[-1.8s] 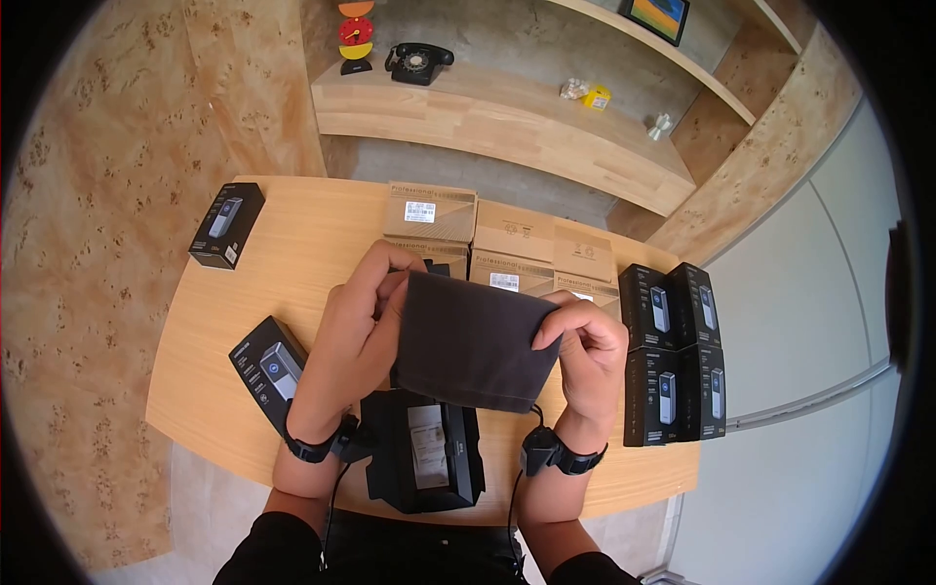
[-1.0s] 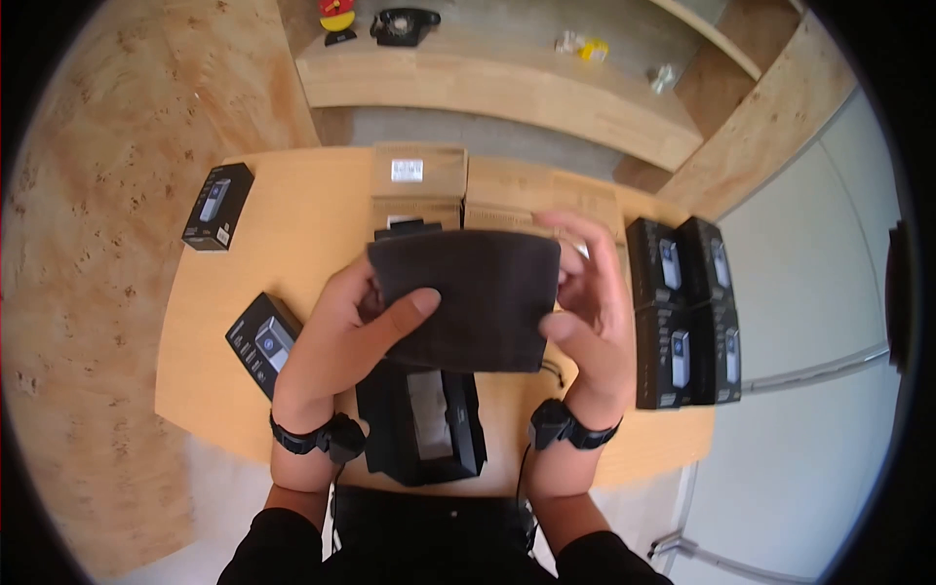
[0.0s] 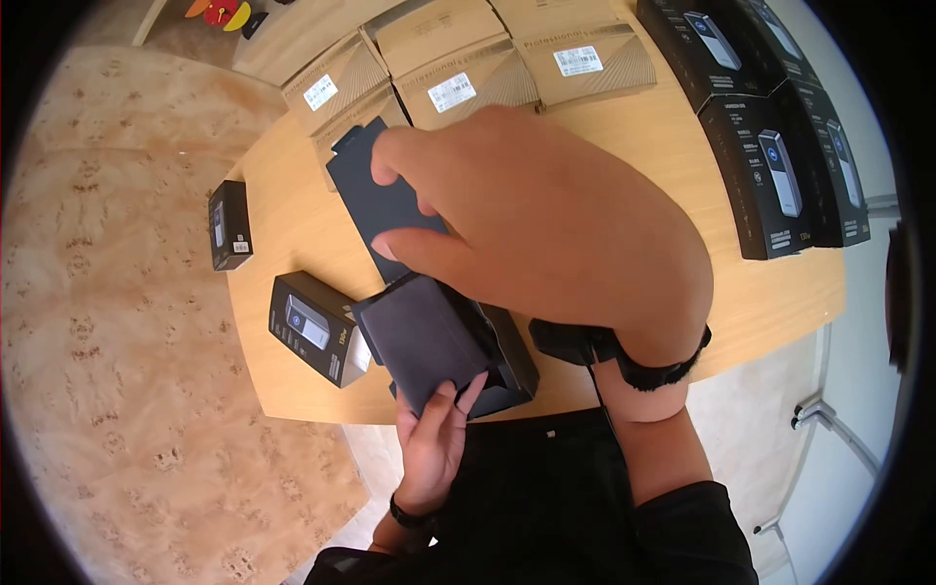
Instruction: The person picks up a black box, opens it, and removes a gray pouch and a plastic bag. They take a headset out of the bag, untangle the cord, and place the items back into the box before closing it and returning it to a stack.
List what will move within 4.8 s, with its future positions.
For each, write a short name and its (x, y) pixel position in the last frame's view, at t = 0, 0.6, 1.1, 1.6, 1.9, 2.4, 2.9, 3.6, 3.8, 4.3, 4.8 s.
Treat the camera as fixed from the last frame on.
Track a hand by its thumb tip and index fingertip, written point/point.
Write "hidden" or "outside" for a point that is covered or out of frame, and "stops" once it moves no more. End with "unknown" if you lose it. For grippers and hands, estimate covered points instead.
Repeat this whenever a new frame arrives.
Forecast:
gray fabric pouch: (427, 342) (430, 341) (429, 331) (439, 356) (449, 355) (466, 363) (453, 354) (462, 352) (466, 349) (456, 349) (468, 353)
left hand: (441, 385)/(429, 347) (453, 391)/(439, 347) (472, 383)/(473, 360) (415, 390)/(407, 357) (439, 386)/(439, 347) (459, 375)/(458, 335) (431, 375)/(422, 340) (463, 362)/(460, 323) (470, 353)/(462, 316) (445, 383)/(433, 343) (472, 373)/(459, 323)

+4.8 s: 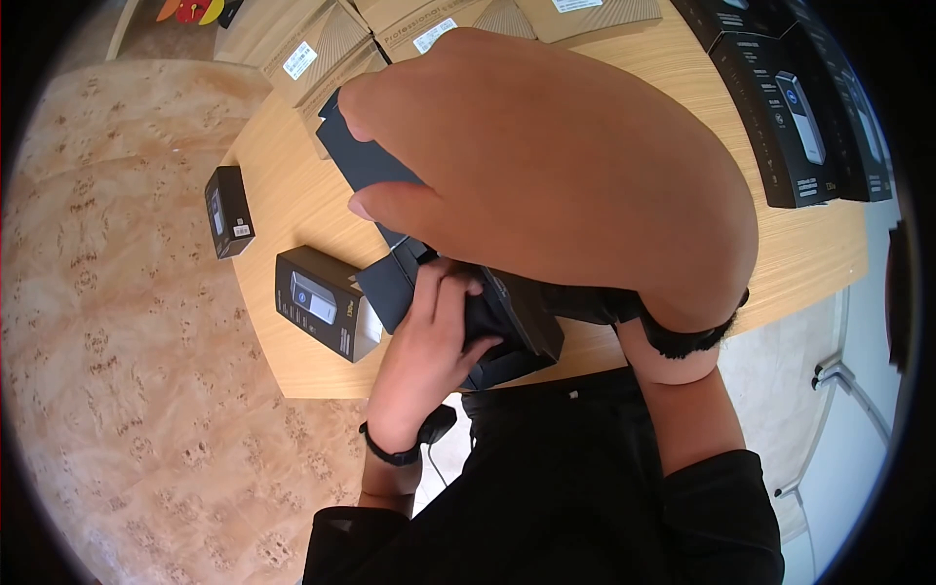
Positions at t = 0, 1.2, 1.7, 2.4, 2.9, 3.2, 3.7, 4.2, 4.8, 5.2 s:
gray fabric pouch: (483, 316) (488, 309) (491, 309) (486, 310) (473, 308) (475, 306) (481, 314) (478, 330) (466, 327) (492, 327)
black inner box with hinged lid: (509, 322) (509, 322) (509, 322) (509, 322) (509, 322) (509, 322) (509, 322) (438, 300) (450, 312) (463, 309)
left hand: (489, 337)/(470, 284) (487, 330)/(464, 255) (489, 333)/(467, 254) (491, 326)/(463, 247) (453, 340)/(438, 309) (469, 331)/(463, 307) (487, 334)/(474, 301) (484, 338)/(472, 295) (478, 342)/(447, 280) (394, 346)/(361, 329)

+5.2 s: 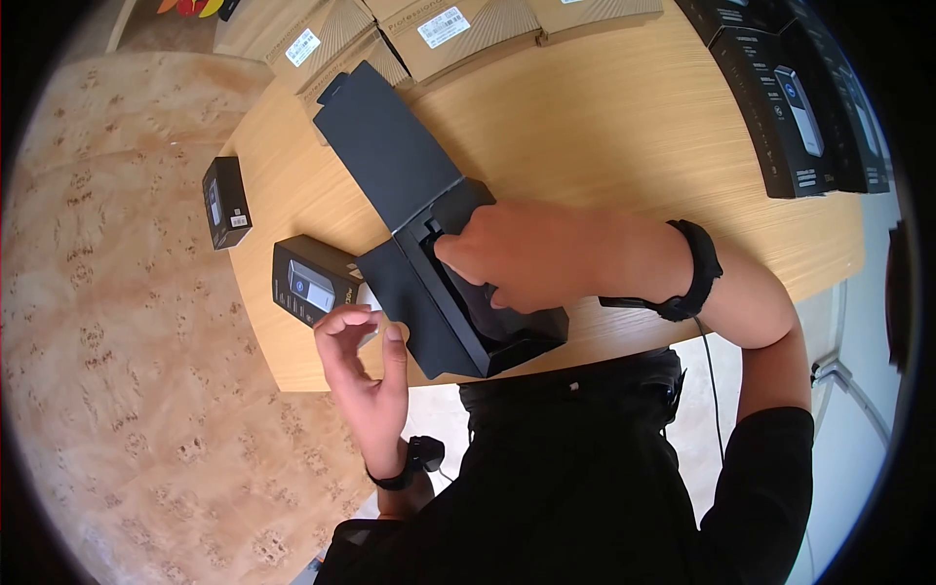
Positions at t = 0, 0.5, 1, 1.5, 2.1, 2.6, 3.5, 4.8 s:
black inner box with hinged lid: (468, 290) (478, 285) (472, 286) (475, 278) (475, 278) (474, 295) (472, 293) (455, 272)
left hand: (394, 332)/(361, 314) (479, 338)/(458, 300) (510, 347)/(501, 316) (507, 345)/(502, 316) (507, 346)/(501, 314) (504, 356)/(496, 317) (484, 371)/(431, 314) (541, 349)/(437, 286)
right hand: (504, 290)/(483, 262) (508, 292)/(492, 268) (498, 275)/(492, 259) (484, 192)/(457, 168) (450, 160)/(446, 144) (459, 223)/(454, 206) (467, 231)/(463, 217) (484, 280)/(469, 263)

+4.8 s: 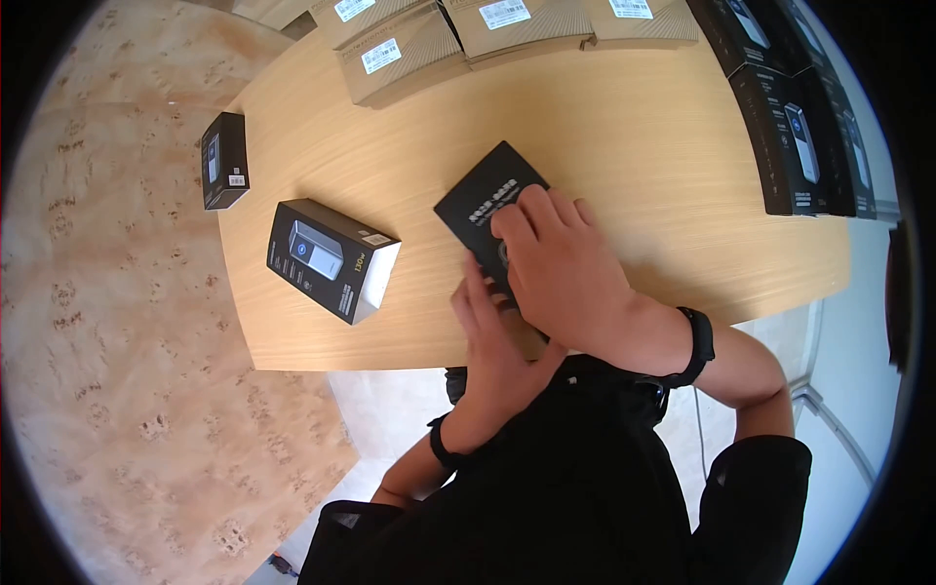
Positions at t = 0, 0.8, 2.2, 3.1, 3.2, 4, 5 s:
black inner box with hinged lid: (505, 234) (533, 239) (545, 295) (561, 328) (563, 329) (564, 314) (601, 275)
black printed box sleeve: (331, 259) (340, 260) (394, 266) (418, 265) (418, 259) (425, 236) (509, 296)
left hand: (558, 331)/(465, 256) (299, 263)/(273, 248) (341, 244)/(321, 235) (353, 243)/(333, 234) (355, 244)/(334, 240) (368, 238)/(338, 244) (383, 289)/(388, 257)
right hand: (516, 253)/(508, 232) (517, 272)/(498, 206) (524, 336)/(503, 288) (513, 337)/(501, 311) (512, 336)/(498, 313) (500, 340)/(494, 316) (657, 220)/(635, 189)

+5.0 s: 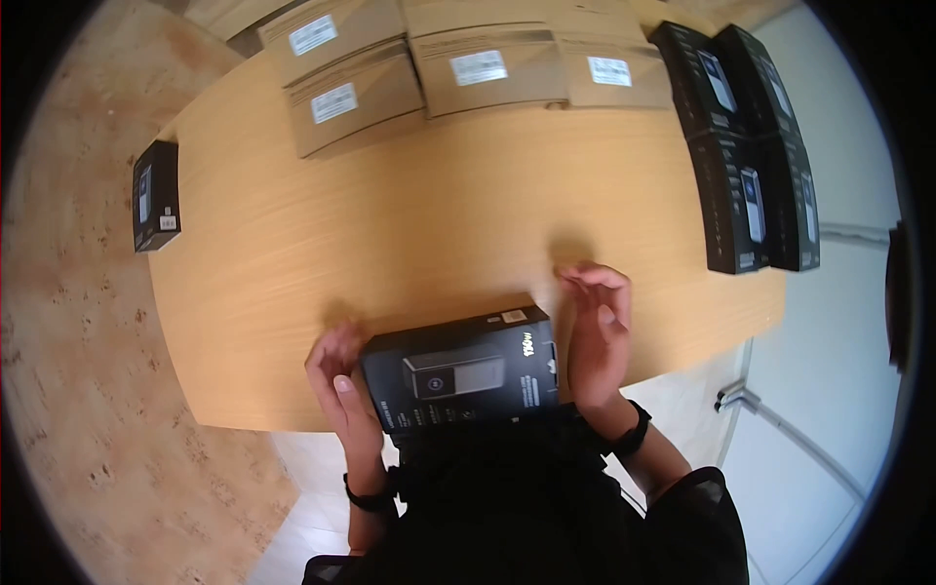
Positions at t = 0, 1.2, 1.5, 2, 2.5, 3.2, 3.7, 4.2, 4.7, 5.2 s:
black printed box sleeve: (459, 371) (477, 377) (474, 392) (470, 381) (448, 384) (749, 81) (730, 61) (720, 62) (708, 60) (709, 61)
left hand: (335, 373)/(333, 330) (370, 384)/(395, 312) (368, 385)/(405, 329) (343, 340)/(376, 305) (343, 370)/(378, 320) (359, 370)/(384, 335) (369, 369)/(392, 339) (375, 369)/(398, 339) (380, 369)/(396, 328) (385, 366)/(392, 324)
right hand: (611, 311)/(588, 271) (547, 383)/(533, 313) (537, 402)/(527, 347) (514, 432)/(523, 350) (503, 436)/(449, 385) (753, 95)/(778, 73) (717, 67)/(754, 57) (713, 69)/(748, 51) (709, 64)/(740, 48) (707, 66)/(741, 46)

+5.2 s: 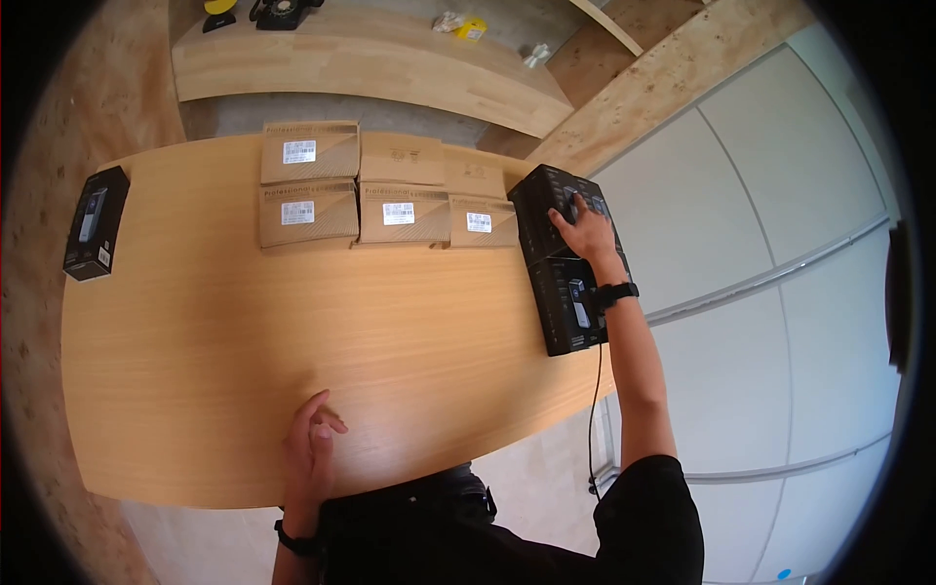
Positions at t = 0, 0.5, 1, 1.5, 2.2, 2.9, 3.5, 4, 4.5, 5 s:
black printed box sleeve: (95, 222) (95, 222) (95, 222) (95, 222) (107, 289) (293, 412) (302, 410) (287, 403) (203, 376) (203, 371)
black inner box with hinged lid: hidden hidden hidden hidden hidden hidden (372, 408) (392, 414) (398, 399) (364, 393)
left hand: (324, 423)/(324, 393) (322, 424)/(315, 388) (322, 424)/(314, 387) (252, 415)/(235, 377) (167, 331)/(121, 299) (345, 464)/(332, 414) (264, 414)/(230, 397) (257, 401)/(234, 379) (160, 354)/(154, 311) (258, 417)/(258, 385)
right hand: (549, 215)/(578, 195) (556, 217)/(586, 200) (556, 217)/(584, 199) (559, 217)/(584, 203) (418, 428)/(417, 425) (350, 449)/(335, 368) (356, 451)/(342, 373) (416, 448)/(417, 377) (431, 445)/(461, 377) (383, 405)/(410, 375)

